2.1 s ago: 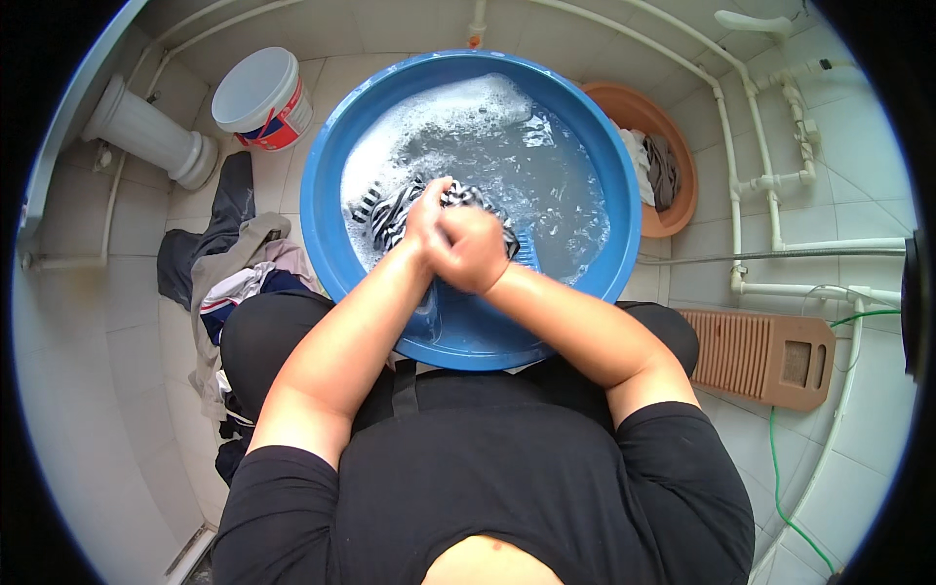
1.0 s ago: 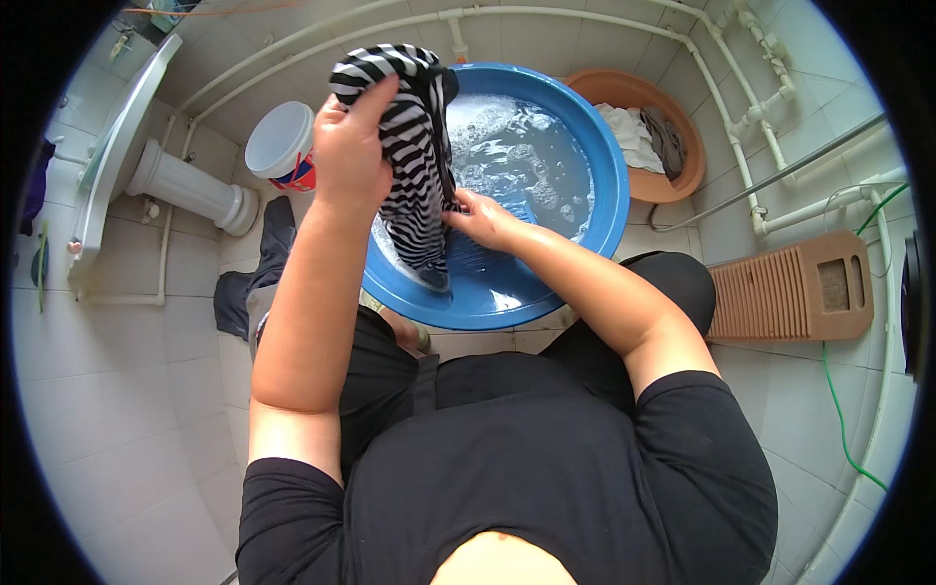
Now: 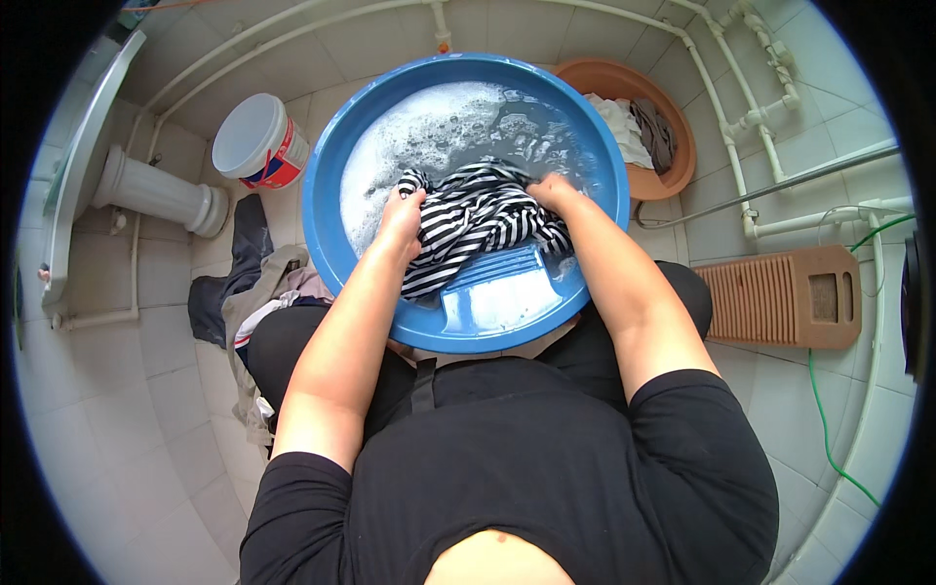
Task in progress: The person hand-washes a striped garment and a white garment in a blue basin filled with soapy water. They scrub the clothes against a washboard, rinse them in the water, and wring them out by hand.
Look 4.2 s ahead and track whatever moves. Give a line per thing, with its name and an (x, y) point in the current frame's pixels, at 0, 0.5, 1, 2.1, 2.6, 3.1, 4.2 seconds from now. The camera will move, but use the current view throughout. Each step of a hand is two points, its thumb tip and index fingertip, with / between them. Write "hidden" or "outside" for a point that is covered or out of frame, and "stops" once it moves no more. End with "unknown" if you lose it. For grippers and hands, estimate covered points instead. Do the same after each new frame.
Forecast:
black-and-white striped garment: (471, 219) (454, 237) (455, 213) (462, 210) (446, 225) (443, 229) (437, 211)
left hand: (421, 191)/(419, 186) (406, 165)/(435, 176) (433, 175)/(455, 186) (412, 174)/(439, 175) (426, 167)/(446, 173) (442, 188)/(464, 189) (432, 170)/(447, 179)
right hand: (527, 190)/(538, 186) (426, 216)/(422, 198) (426, 220)/(438, 213) (500, 168)/(503, 175) (457, 193)/(453, 172) (443, 195)/(452, 190) (410, 240)/(423, 230)

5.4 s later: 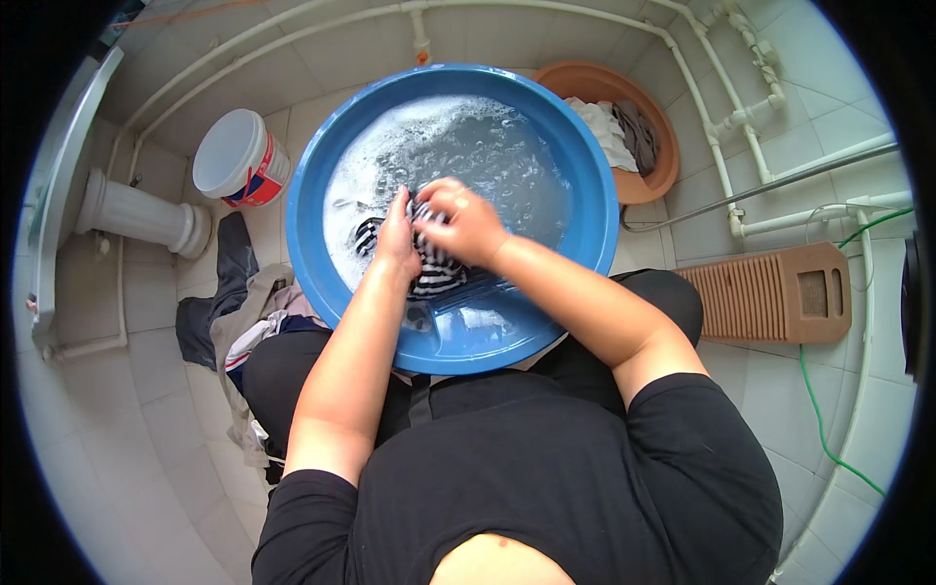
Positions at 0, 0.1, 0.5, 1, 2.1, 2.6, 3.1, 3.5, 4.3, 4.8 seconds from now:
black-and-white striped garment: (427, 252) (410, 234) (402, 246) (459, 228) (427, 259) (463, 239) (435, 260) (440, 271) (440, 206) (442, 252)
left hand: (406, 185)/(425, 188) (406, 190)/(422, 187) (429, 201)/(445, 206) (414, 196)/(425, 196) (422, 198)/(440, 214) (426, 203)/(425, 200) (429, 201)/(445, 198) (429, 200)/(452, 203) (362, 180)/(380, 169) (440, 242)/(432, 231)
right hand: (425, 222)/(436, 211) (403, 262)/(415, 248) (420, 235)/(436, 241) (508, 166)/(521, 176) (416, 241)/(429, 241) (493, 188)/(510, 186) (425, 231)/(433, 228) (417, 209)/(432, 210) (514, 137)/(496, 150) (451, 211)/(460, 224)

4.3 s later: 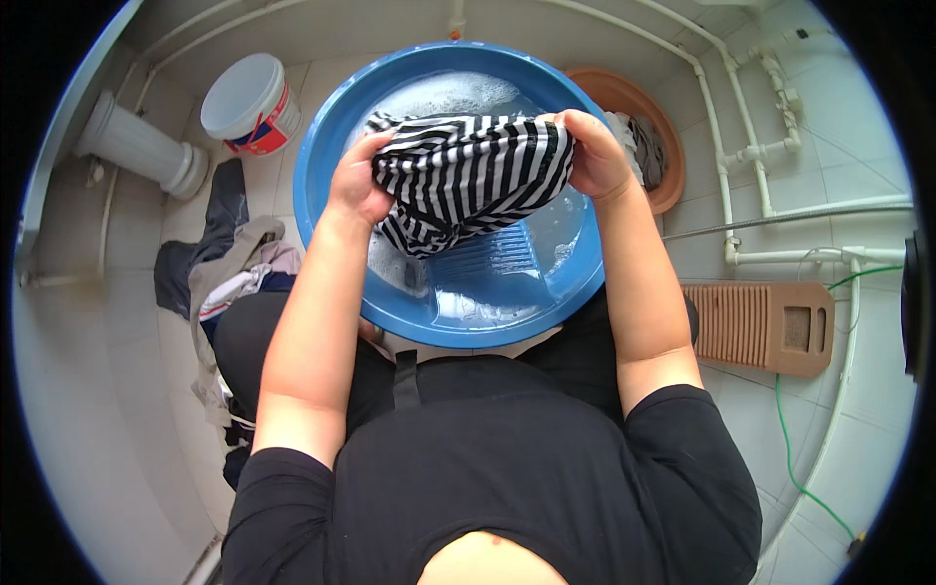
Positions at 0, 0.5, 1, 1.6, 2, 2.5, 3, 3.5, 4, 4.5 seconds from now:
black-and-white striped garment: (465, 173) (457, 219) (441, 151) (455, 200) (443, 202) (445, 205) (461, 200) (447, 200) (428, 216) (452, 196)
left hand: (388, 134)/(407, 128) (458, 209)/(450, 197) (355, 112)/(381, 91) (421, 160)/(441, 158) (421, 152)/(438, 159) (423, 174)/(440, 186) (433, 168)/(446, 164) (424, 166)/(443, 159) (429, 163)/(456, 184) (402, 156)/(431, 153)
right hand: (555, 119)/(534, 128) (474, 181)/(477, 196) (566, 85)/(531, 83) (509, 182)/(526, 179) (392, 255)/(413, 232) (405, 218)/(425, 224) (504, 173)/(519, 183) (405, 242)/(425, 230) (427, 186)/(444, 195) (497, 167)/(512, 175)

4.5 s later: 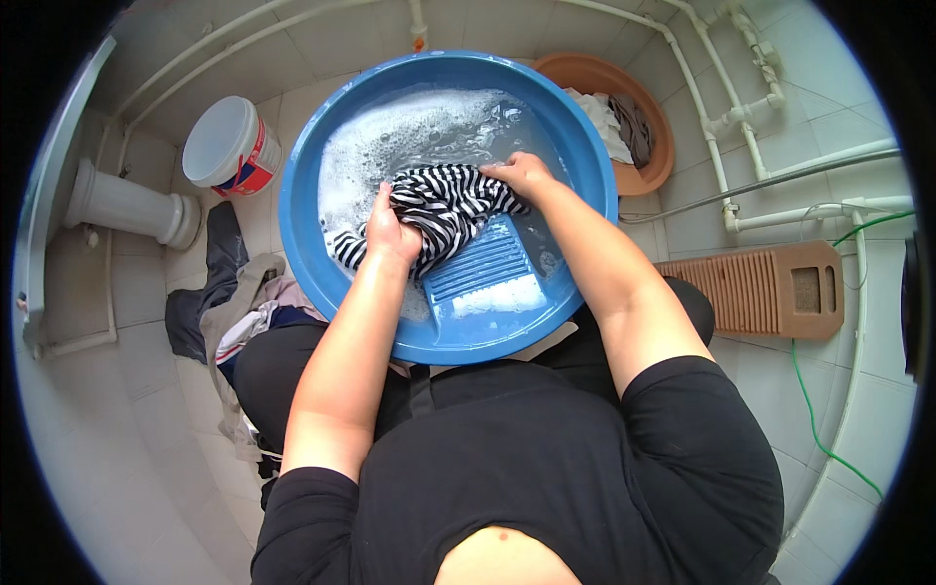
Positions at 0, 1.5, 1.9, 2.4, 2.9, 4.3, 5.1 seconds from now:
black-and-white striped garment: (442, 209) (451, 209) (427, 217) (399, 231) (432, 232) (450, 229) (423, 191)
left hand: (384, 179)/(413, 171) (417, 180)/(422, 181) (399, 199)/(422, 185) (405, 198)/(424, 201) (413, 187)/(444, 184) (441, 179)/(474, 204) (334, 158)/(364, 146)
right hand: (481, 173)/(499, 178) (493, 176)/(512, 178) (395, 275)/(405, 256) (406, 226)/(421, 225) (439, 166)/(454, 171) (445, 151)/(466, 151) (471, 127)/(458, 150)

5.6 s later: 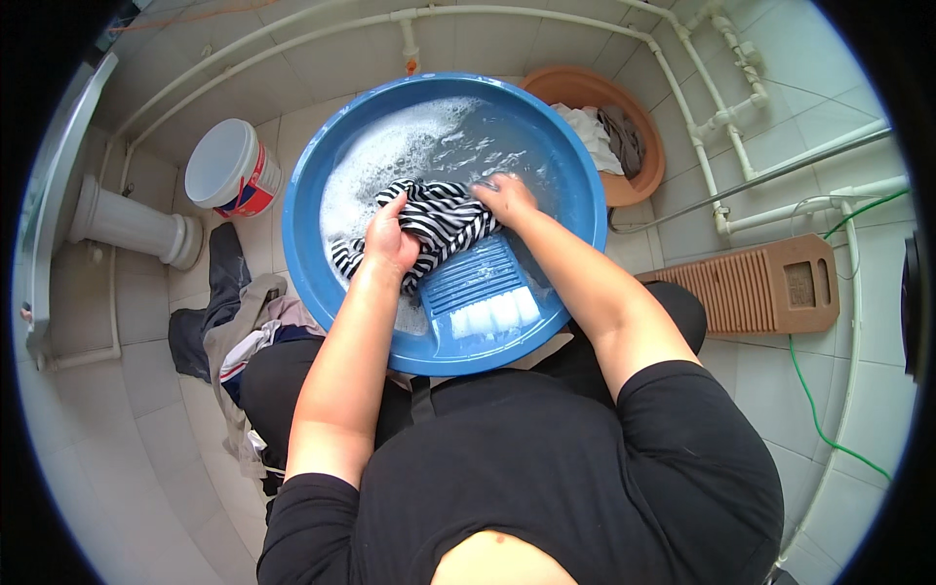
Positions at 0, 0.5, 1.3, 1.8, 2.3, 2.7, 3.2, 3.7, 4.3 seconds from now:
black-and-white striped garment: (436, 222) (384, 247) (440, 219) (383, 239) (430, 236) (426, 240) (422, 251) (413, 256) (417, 247)
black garment: hidden hidden hidden hidden hidden (579, 146) (537, 148) (548, 139) (649, 91)
left hand: (400, 190)/(420, 184) (400, 196)/(420, 200) (391, 194)/(410, 184) (404, 204)/(420, 205) (403, 202)/(428, 205) (404, 223)/(404, 224) (401, 242)/(397, 236) (391, 243)/(390, 239) (402, 237)/(397, 233)
right hand: (472, 190)/(486, 188) (400, 228)/(416, 229) (480, 195)/(498, 188) (398, 247)/(409, 231) (442, 188)/(450, 170) (595, 114)/(592, 123) (544, 172)/(552, 175) (566, 116)/(563, 113) (717, 26)/(713, 19)

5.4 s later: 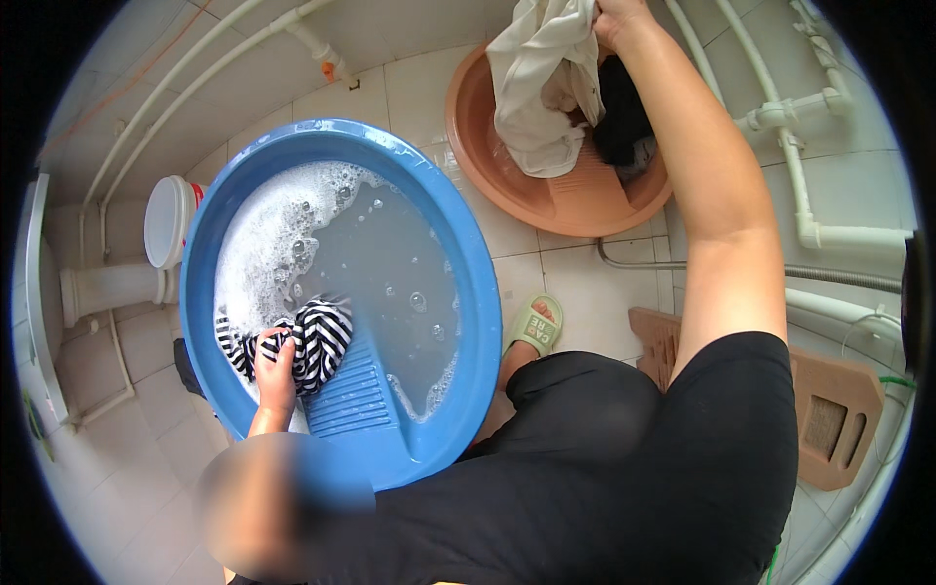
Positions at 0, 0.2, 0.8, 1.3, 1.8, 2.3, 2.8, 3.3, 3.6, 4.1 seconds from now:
black-and-white striped garment: (307, 342) (309, 343) (310, 335) (305, 335) (277, 383) (335, 298) (272, 352) (266, 363) (261, 359) (250, 382)
white garment: (541, 80) (567, 72) (510, 92) (499, 152) (499, 152) hidden hidden hidden hidden hidden
left hand: (290, 343)/(287, 332) (291, 340)/(286, 330) (294, 333)/(287, 324) (317, 340)/(296, 324) (234, 404)/(229, 396) (283, 310)/(289, 283) (282, 308)/(305, 298) (287, 324)/(306, 331) (283, 329)/(307, 332) (200, 419)/(213, 402)
right hand: outside outside (528, 31)/(525, 29) (510, 115)/(507, 110) (346, 376)/(333, 341) (401, 260)/(432, 241) (268, 423)/(273, 412) (264, 370)/(283, 369) (263, 397)/(281, 393) (296, 375)/(306, 337)

